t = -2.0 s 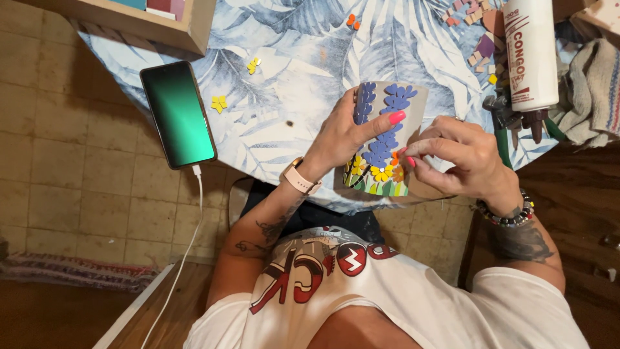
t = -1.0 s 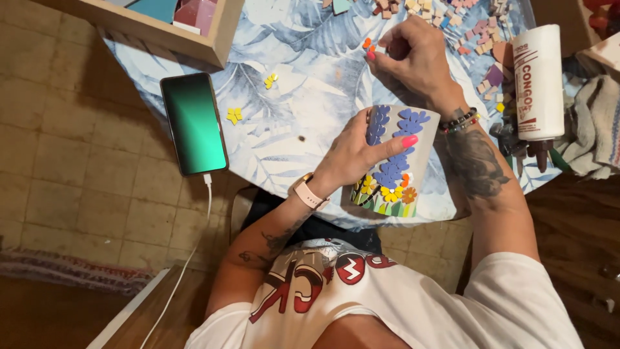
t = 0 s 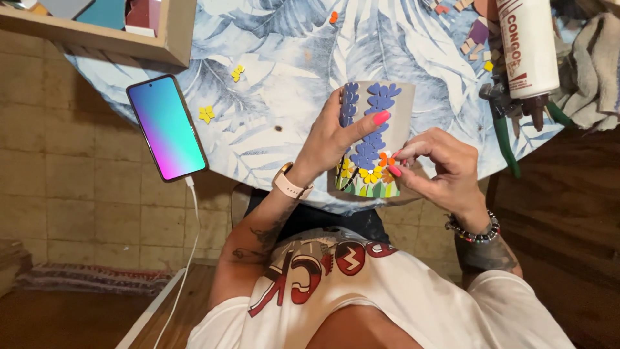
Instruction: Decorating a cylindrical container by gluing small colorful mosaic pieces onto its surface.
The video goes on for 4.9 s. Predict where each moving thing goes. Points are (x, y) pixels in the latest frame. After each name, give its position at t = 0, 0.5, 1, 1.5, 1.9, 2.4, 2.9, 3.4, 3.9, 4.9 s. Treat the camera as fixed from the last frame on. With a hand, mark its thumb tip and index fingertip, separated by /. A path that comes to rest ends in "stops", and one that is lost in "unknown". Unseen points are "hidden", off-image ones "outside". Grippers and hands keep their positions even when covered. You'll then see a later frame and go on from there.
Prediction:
small orange mosaic petal: (332, 20) (332, 20) (332, 20) (332, 20) (332, 20) (332, 20) (332, 20) (332, 20) (332, 20) (375, 101)
left hand: (392, 120)/(362, 89) (392, 121)/(362, 89) (392, 122)/(361, 90) (390, 121)/(360, 90) (388, 120)/(358, 89) (391, 119)/(360, 88) (398, 121)/(367, 88) (388, 118)/(366, 90) (388, 120)/(366, 92) (379, 119)/(366, 96)
right hand: (391, 165)/(399, 158) (395, 163)/(400, 157) (396, 163)/(400, 158) (395, 161)/(399, 157) (392, 160)/(396, 158) (399, 178)/(390, 168) (384, 211)/(378, 165) (380, 208)/(380, 163) (430, 82)/(445, 91) (379, 15)/(378, 7)

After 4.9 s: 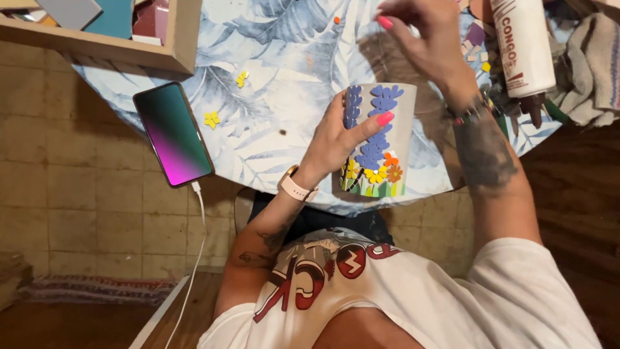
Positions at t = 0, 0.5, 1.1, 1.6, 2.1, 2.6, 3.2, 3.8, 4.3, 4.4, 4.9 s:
small orange mosaic petal: (378, 103) (403, 147) (404, 140) (392, 150) (390, 152) (390, 153) hidden hidden hidden hidden hidden
small orange mosaic petal: (336, 19) (336, 19) (336, 19) (336, 19) (336, 19) (336, 19) (336, 19) (372, 88) (408, 155) stops
left hand: (384, 119)/(370, 97) (392, 119)/(359, 90) (388, 120)/(359, 92) (390, 122)/(360, 94) (388, 123)/(359, 94) (388, 124)/(361, 95) (374, 122)/(361, 99) (385, 121)/(370, 98) (392, 121)/(367, 94) stops
right hand: (380, 20)/(378, 12) (403, 154)/(410, 142) (408, 149)/(404, 137) (395, 154)/(398, 147) (394, 153)/(396, 148) (394, 153)/(398, 149) (352, 21)/(347, 9) (419, 56)/(420, 44) (410, 158)/(416, 153) (407, 157)/(411, 152) (405, 154)/(408, 147)

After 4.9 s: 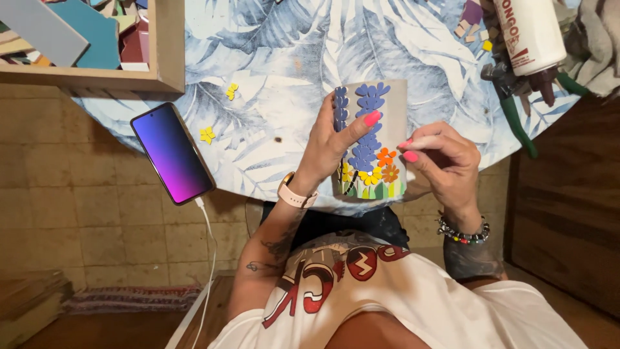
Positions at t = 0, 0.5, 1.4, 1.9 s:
small orange mosaic petal: (402, 151) (391, 153) (388, 155) (379, 161)
left hand: (383, 123)/(354, 93) (377, 125)/(351, 93) (373, 126)/(348, 94) (360, 126)/(356, 101)
right hand: (403, 153)/(405, 145) (393, 155)/(401, 149) (392, 155)/(398, 150) (437, 141)/(435, 134)

